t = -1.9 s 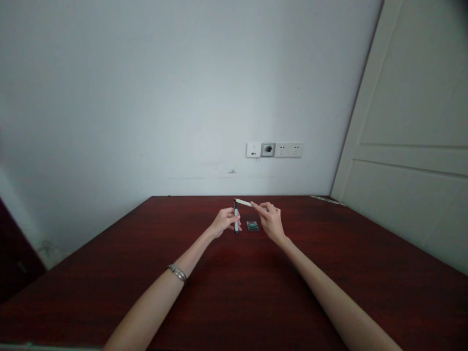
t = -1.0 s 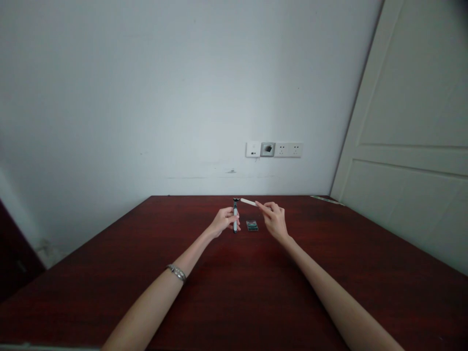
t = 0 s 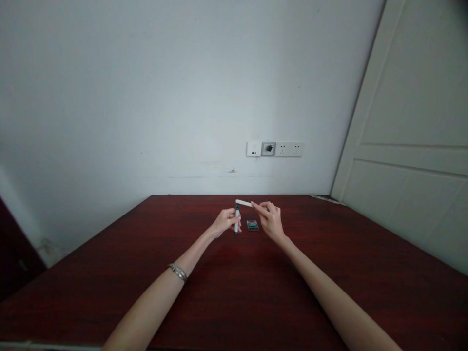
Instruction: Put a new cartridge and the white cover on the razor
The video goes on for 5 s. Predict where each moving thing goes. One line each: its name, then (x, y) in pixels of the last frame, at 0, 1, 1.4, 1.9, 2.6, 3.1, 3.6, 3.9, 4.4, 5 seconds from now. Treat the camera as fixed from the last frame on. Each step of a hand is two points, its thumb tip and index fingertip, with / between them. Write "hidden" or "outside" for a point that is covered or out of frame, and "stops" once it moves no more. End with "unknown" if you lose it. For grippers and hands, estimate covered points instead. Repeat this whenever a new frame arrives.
right hand: (261, 211)/(253, 202) (260, 211)/(252, 203) (261, 207)/(257, 199) (253, 210)/(248, 204) (254, 209)/(249, 202) (255, 210)/(250, 201) (256, 211)/(251, 203) (256, 210)/(252, 204) (260, 208)/(256, 208) (256, 212)/(254, 216)

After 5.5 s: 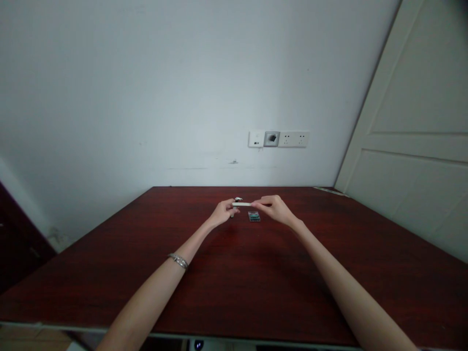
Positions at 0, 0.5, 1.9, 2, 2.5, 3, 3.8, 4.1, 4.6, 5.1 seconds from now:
white toothbrush: (250, 205) (249, 200) (246, 207) (245, 210) (247, 208) (246, 203) (245, 206) (243, 202) (242, 199) (250, 197)
right hand: (255, 203)/(252, 205) (249, 201)/(249, 205) (245, 207)/(243, 212) (244, 210)/(242, 215) (246, 209)/(244, 213) (244, 207)/(242, 213) (243, 208)/(241, 214) (240, 206)/(239, 212) (245, 199)/(247, 203) (251, 196)/(258, 202)

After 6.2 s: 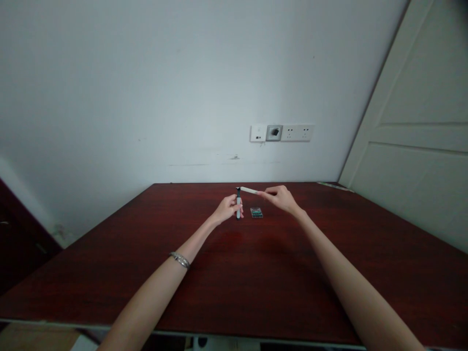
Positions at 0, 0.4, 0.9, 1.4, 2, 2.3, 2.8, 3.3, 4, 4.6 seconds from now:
right hand: (259, 193)/(264, 200) (256, 194)/(260, 201) (255, 195)/(259, 202) (259, 194)/(262, 201) (256, 195)/(260, 202) (266, 192)/(269, 201) (262, 195)/(266, 203) (262, 194)/(255, 187) (260, 200)/(251, 198) (257, 189)/(252, 184)

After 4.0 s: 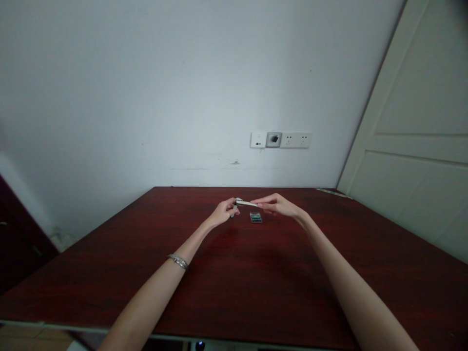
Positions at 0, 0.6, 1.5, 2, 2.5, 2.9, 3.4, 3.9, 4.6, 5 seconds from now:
white toothbrush: (254, 205) (254, 193) (248, 198) (248, 198) (255, 196) (252, 191) (250, 204) (248, 205) (243, 209) (240, 210)
right hand: (259, 205)/(250, 202) (256, 194)/(251, 189) (250, 198)/(246, 193) (252, 200)/(246, 194) (257, 199)/(253, 193) (253, 193)/(248, 195) (250, 203)/(247, 203) (246, 207)/(244, 206) (242, 208)/(240, 209) (240, 210)/(237, 210)

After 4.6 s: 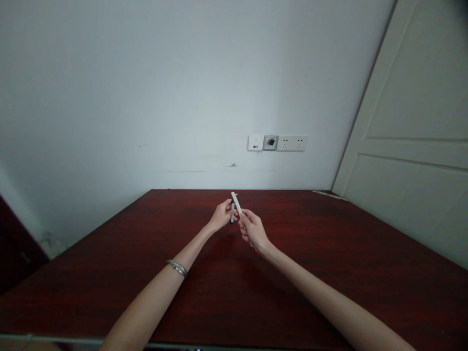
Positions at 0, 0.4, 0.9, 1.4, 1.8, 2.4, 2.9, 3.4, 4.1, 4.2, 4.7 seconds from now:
white toothbrush: (241, 213) (237, 213) (251, 205) (256, 204) (257, 201) (254, 205) (260, 204) (254, 211) (259, 199) (258, 202) (254, 206)
right hand: (240, 211)/(238, 213) (238, 214)/(234, 214) (254, 208)/(252, 207) (258, 206)/(258, 206) (259, 203)/(258, 202) (256, 205)/(255, 206) (264, 205)/(259, 198) (259, 211)/(251, 206) (261, 202)/(256, 198) (261, 203)/(256, 200) (256, 208)/(251, 205)

